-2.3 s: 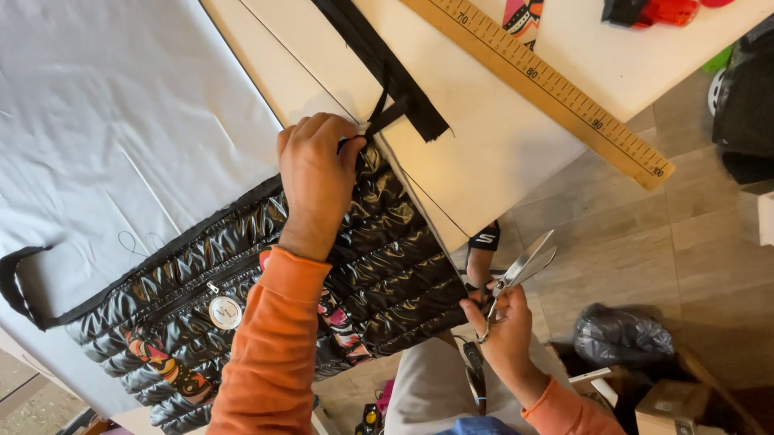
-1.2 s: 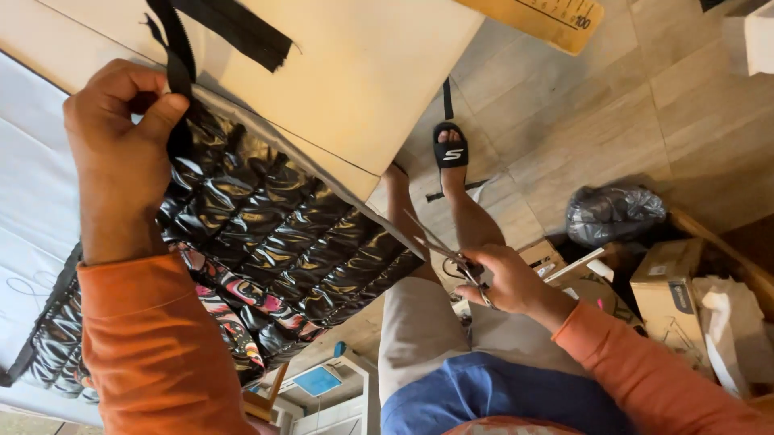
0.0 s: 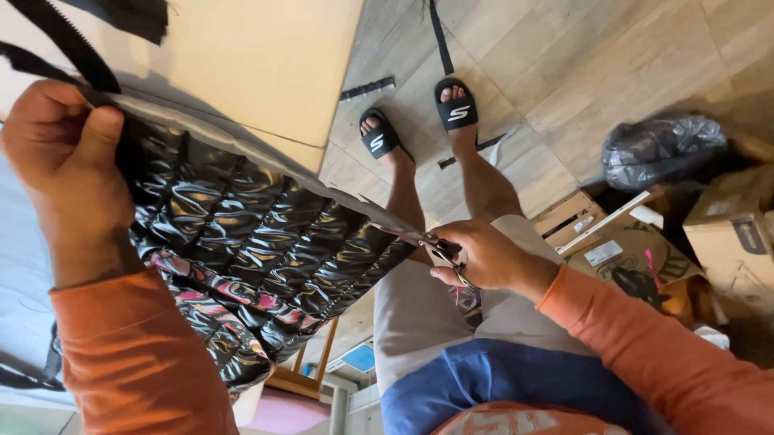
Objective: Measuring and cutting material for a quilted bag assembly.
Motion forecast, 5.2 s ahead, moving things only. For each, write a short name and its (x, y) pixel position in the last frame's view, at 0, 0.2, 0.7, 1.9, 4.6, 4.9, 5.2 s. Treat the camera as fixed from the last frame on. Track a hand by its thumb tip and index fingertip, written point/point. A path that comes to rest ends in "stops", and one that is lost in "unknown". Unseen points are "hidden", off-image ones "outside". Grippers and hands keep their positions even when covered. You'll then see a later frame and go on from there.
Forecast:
black quilted bag panel: (212, 254) (217, 259) (213, 261) (191, 258) hidden (167, 266) (146, 264)
large metal scissors: (426, 242) (418, 239) (424, 237) (393, 218) (344, 205) (331, 191) (327, 190)
left hand: (117, 102)/(91, 102) (117, 99)/(89, 100) (110, 93)/(86, 91) (103, 108)/(85, 116) unknown
right hand: (433, 269)/(437, 254) (426, 265)/(426, 243) (421, 257)/(432, 246) (409, 246)/(400, 224) (343, 242)/(354, 230) (337, 260)/(346, 203) (318, 260)/(342, 202)

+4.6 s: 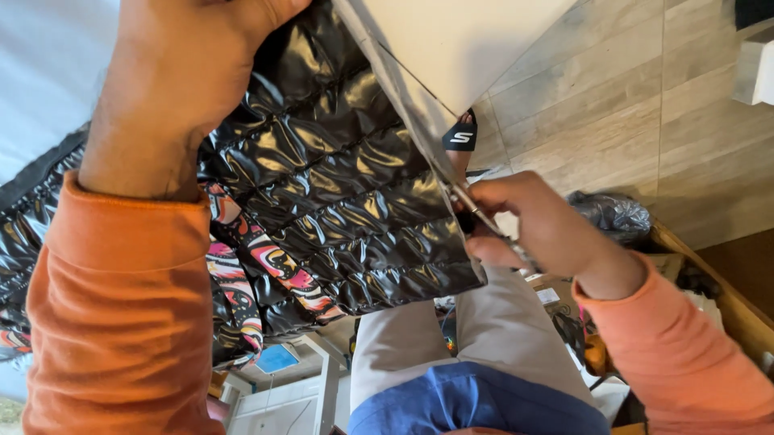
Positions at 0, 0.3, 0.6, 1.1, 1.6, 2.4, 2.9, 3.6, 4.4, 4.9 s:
black quilted bag panel: hidden (235, 219) (232, 210) (228, 208) (222, 209) (204, 220) (189, 223) (177, 229) (161, 229) (157, 225)
large metal scissors: (469, 205) (455, 186) (449, 183) (446, 185) (444, 181) (431, 159) (420, 134) (397, 99) (364, 52) (345, 26)
right hand: (458, 244)/(470, 233) (450, 261)/(457, 203) (430, 256)/(447, 200) (422, 241)/(439, 174) (416, 227)/(449, 201) (401, 203)/(426, 179) (387, 199)/(424, 168) (368, 176)/(398, 150) (342, 137)/(380, 129) (325, 129)/(362, 119)

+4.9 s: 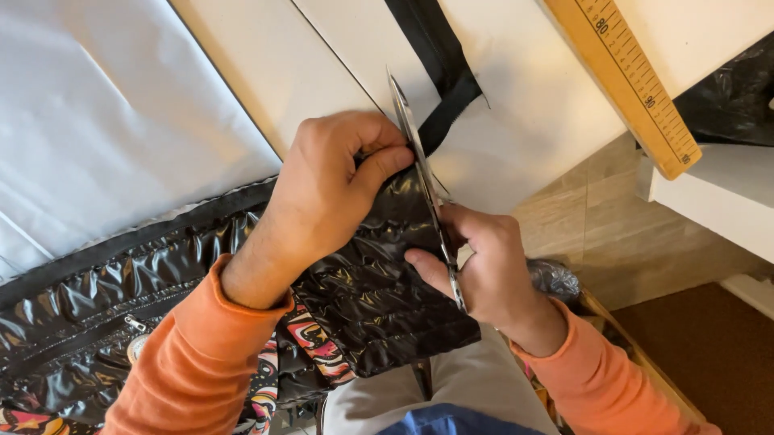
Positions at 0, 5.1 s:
black quilted bag panel: (278, 326) (188, 302)
large metal scissors: (426, 181) (754, 132)
left hand: (405, 152)/(396, 164) outside
right hand: (407, 253)/(426, 242) (679, 179)/(729, 132)

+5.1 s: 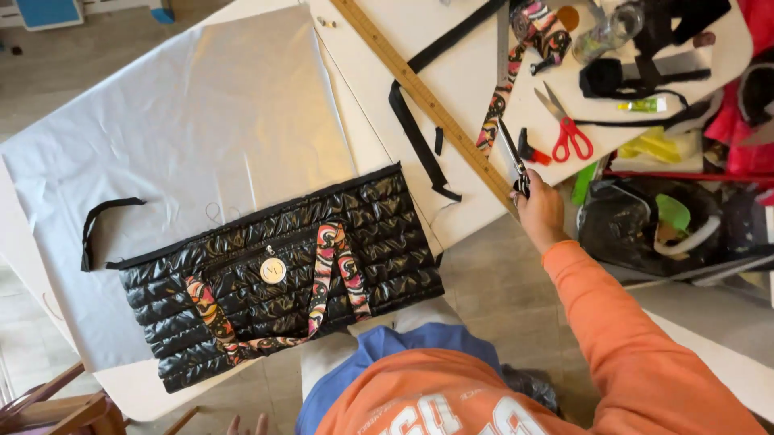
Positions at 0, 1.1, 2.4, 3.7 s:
black quilted bag panel: (281, 275) (295, 281) (281, 283) (153, 358)
large metal scissors: (516, 163) (480, 133) (480, 133) hidden
black zipper tape offcut: (94, 215) (94, 215) (480, 109) (331, 246)
left hand: (265, 398)/(244, 393) (171, 304)/(141, 301) (296, 317)/(277, 297) (90, 418)/(76, 425)
right hand: (516, 192)/(527, 172) (394, 290)/(394, 282) (470, 141)/(472, 145) (255, 278)/(261, 272)

